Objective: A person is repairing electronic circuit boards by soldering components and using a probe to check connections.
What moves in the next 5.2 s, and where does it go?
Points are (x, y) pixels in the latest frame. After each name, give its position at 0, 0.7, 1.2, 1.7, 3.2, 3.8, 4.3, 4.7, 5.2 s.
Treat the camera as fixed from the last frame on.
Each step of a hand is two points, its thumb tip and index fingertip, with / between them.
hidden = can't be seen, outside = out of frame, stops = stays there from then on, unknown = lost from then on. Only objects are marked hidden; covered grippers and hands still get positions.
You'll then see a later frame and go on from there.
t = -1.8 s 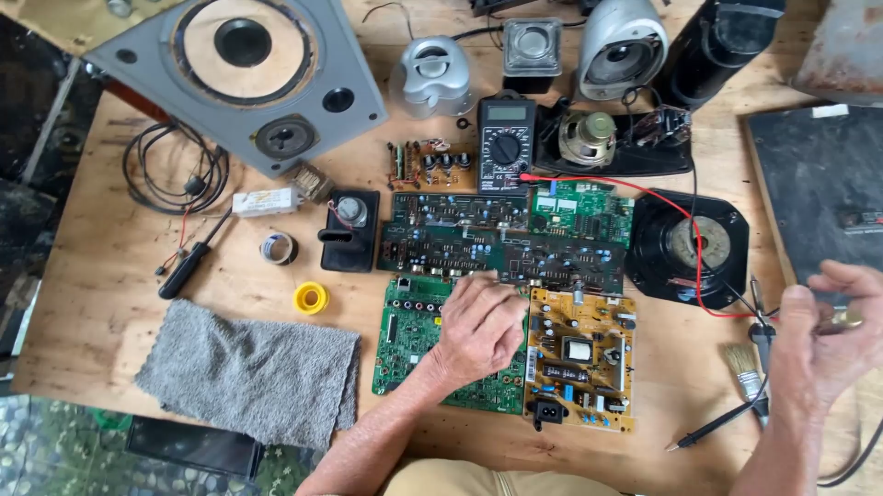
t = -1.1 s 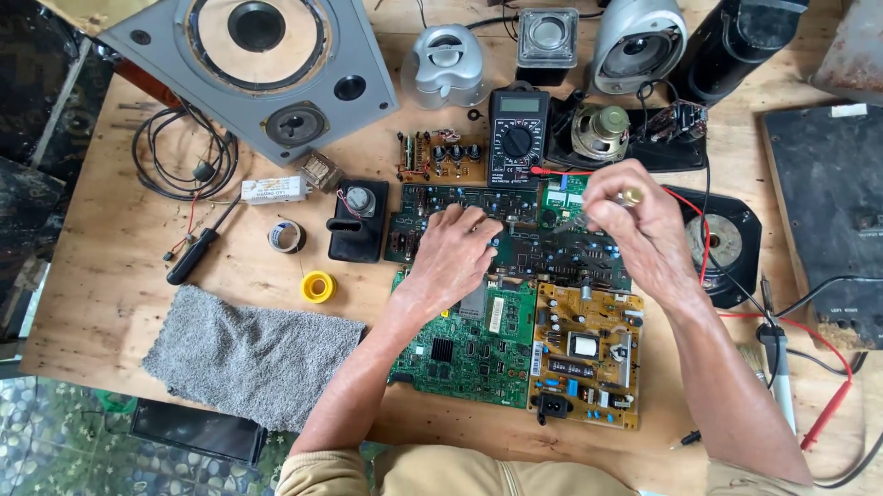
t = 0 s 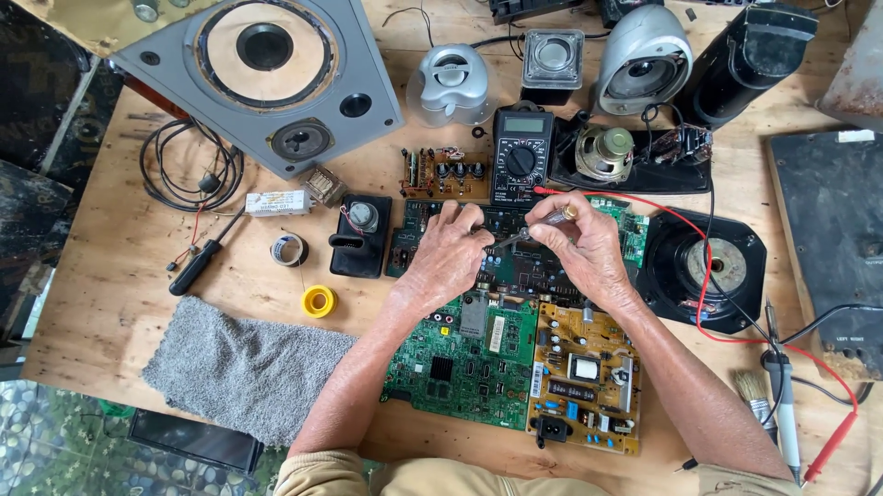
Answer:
clear-handled tester screwdriver with brass cap: (538, 227) (528, 227) (527, 227) (523, 229) (514, 240) (520, 230) stops
right hand: (533, 226)/(538, 213) (520, 228)/(524, 213) (517, 230)/(521, 215) (511, 228)/(525, 211) (502, 243)/(504, 229) (511, 233)/(520, 218) stops

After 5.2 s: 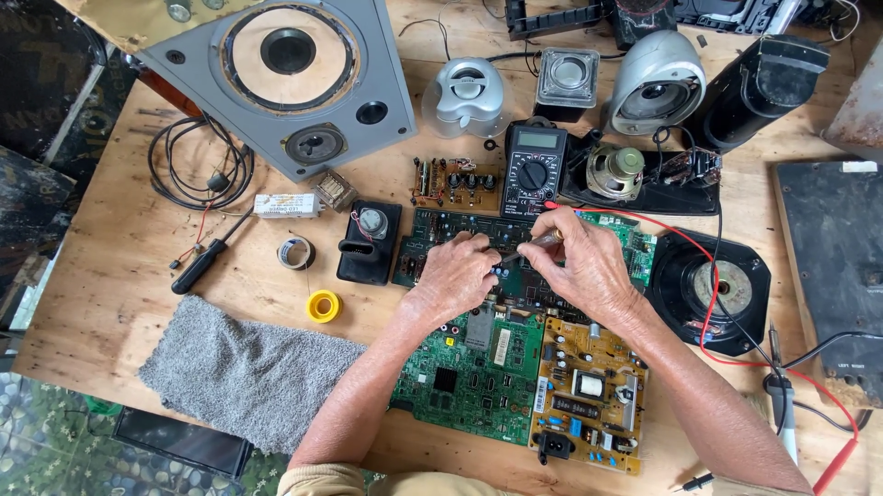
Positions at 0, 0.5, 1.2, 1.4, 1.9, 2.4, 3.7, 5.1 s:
right hand: (529, 246)/(539, 230) (517, 262)/(520, 250) (531, 251)/(542, 239) (529, 253)/(538, 241) (527, 251)/(537, 241) (519, 267)/(524, 258) (517, 259)/(528, 247) (525, 252)/(534, 242)

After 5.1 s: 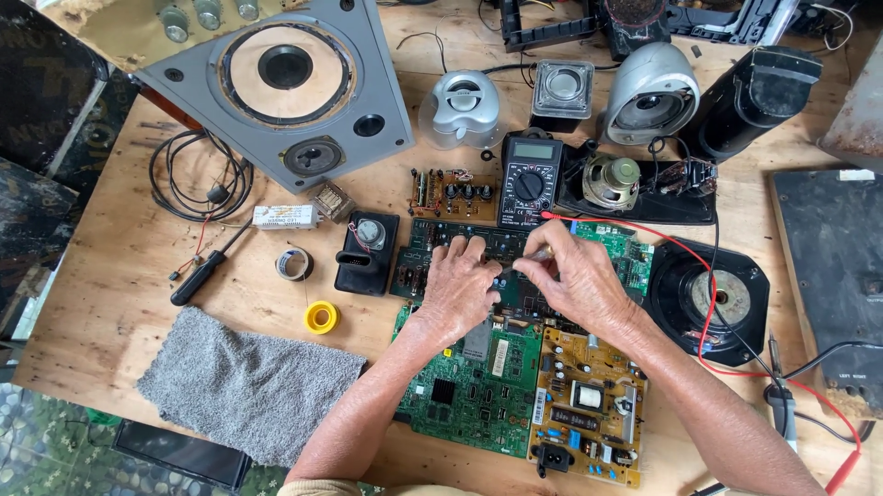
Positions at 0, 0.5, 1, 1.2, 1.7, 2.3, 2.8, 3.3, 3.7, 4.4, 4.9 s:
clear-handled tester screwdriver with brass cap: (534, 259) (535, 259) (532, 268) (522, 274) (523, 276) (523, 275) (523, 274) (534, 270) (551, 271) (561, 273) (723, 338)
left hand: (494, 296)/(492, 275) (495, 296)/(494, 275) (494, 292)/(493, 278) (498, 294)/(492, 279) (498, 290)/(494, 281) (496, 288)/(494, 280) (495, 288)/(494, 279) (500, 289)/(496, 277) (489, 307)/(488, 268) (494, 324)/(488, 274) (506, 328)/(511, 286)
right hand: (523, 261)/(532, 251) (522, 262)/(535, 249) (541, 272)/(542, 267) (525, 274)/(536, 273) (531, 277)/(539, 269) (528, 274)/(530, 279) (533, 270)/(534, 271) (544, 262)/(545, 264) (559, 268)/(560, 270) (568, 270)/(573, 269) (735, 348)/(763, 347)

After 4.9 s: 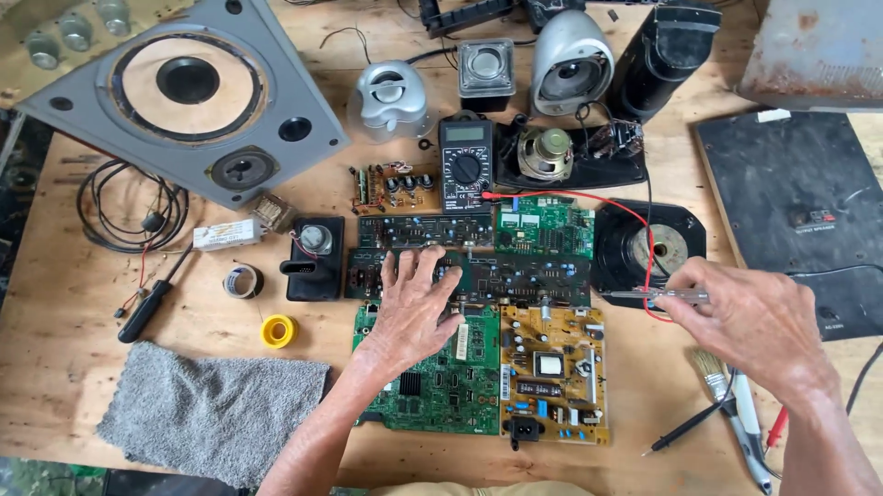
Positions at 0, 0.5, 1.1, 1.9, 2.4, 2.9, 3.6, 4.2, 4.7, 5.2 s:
clear-handled tester screwdriver with brass cap: (654, 295) (637, 268) (638, 269) (632, 260) (640, 269) (630, 262) (647, 273) (632, 290) (634, 309) (649, 301)
left hand: (456, 317)/(454, 275) (458, 320)/(467, 287) (456, 316)/(469, 293) (456, 318)/(464, 301) stops
right hand: (665, 302)/(689, 297) (649, 274)/(666, 272) (648, 276)/(665, 275) (641, 262)/(655, 263) (653, 272)/(671, 274) (637, 265)/(654, 265) (660, 276)/(676, 280) (643, 295)/(660, 295) (640, 317)/(661, 314) (653, 305)/(664, 297)

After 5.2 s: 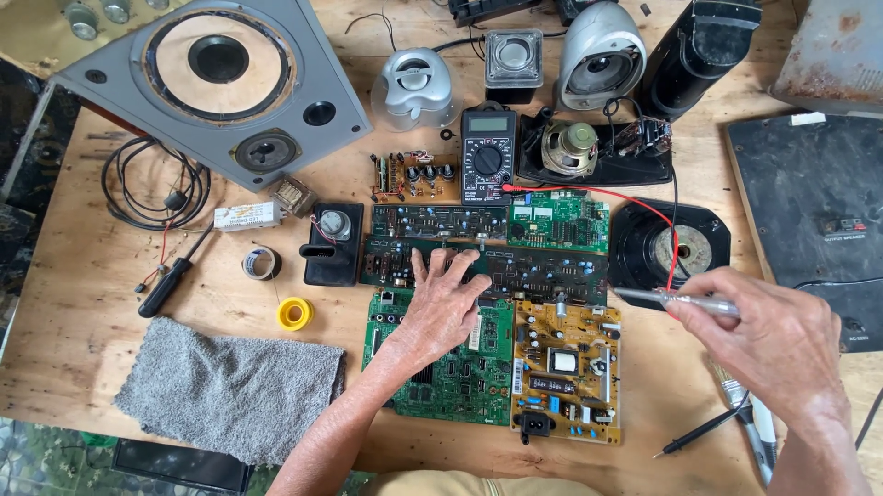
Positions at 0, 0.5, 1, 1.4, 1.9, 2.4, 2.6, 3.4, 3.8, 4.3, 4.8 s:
clear-handled tester screwdriver with brass cap: (675, 300) (564, 271) (553, 269) (550, 270) (547, 269) (543, 267) (540, 263) (541, 271) (542, 271) (541, 271) (550, 267)
left hand: (469, 307)/(481, 289) (505, 303)/(491, 272) (510, 302)/(496, 272) (510, 302)/(496, 272) (510, 301)/(496, 271) (504, 300)/(497, 269) (503, 299)/(497, 270) (498, 296)/(496, 269) stops
right hand: (679, 305)/(691, 297) (574, 277)/(569, 265) (559, 275)/(558, 268) (560, 275)/(557, 267) (556, 275)/(555, 269) (550, 266)/(553, 264) (545, 263)/(549, 263) (548, 273)/(552, 269) (548, 275)/(553, 273) (547, 273)/(552, 271) (555, 266)/(561, 265)

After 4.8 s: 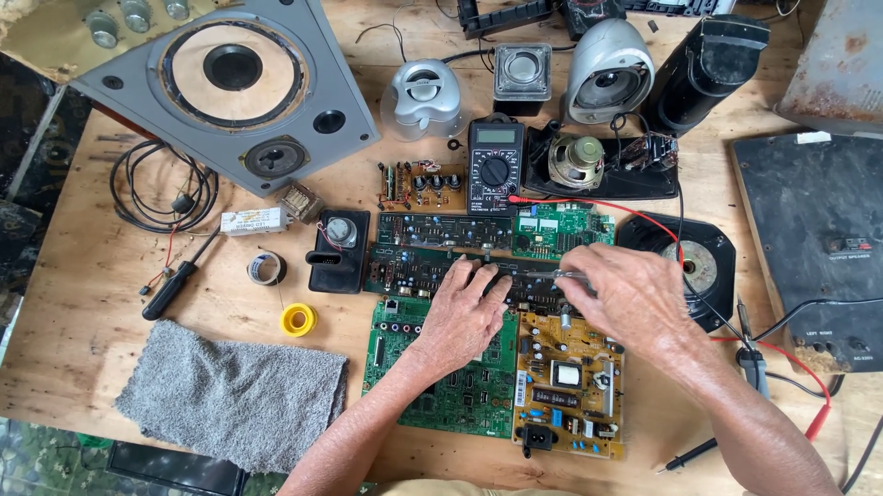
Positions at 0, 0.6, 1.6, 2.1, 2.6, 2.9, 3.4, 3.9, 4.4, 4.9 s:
clear-handled tester screwdriver with brass cap: (560, 273) (567, 273) (645, 309) (680, 337) (677, 324) (621, 279) (755, 317) (766, 378) (786, 343) (602, 263)
left hand: (502, 303)/(506, 278) (505, 306)/(506, 278) (515, 308)/(508, 276) stops
right hand: (566, 272)/(571, 271) (571, 275)/(577, 276) (654, 313)/(660, 310) (683, 343)/(689, 335) (677, 335)/(685, 318) (629, 288)/(628, 276) (765, 385)/(739, 361) (740, 435)/(739, 400) (740, 396)/(747, 368) (579, 267)/(571, 258)

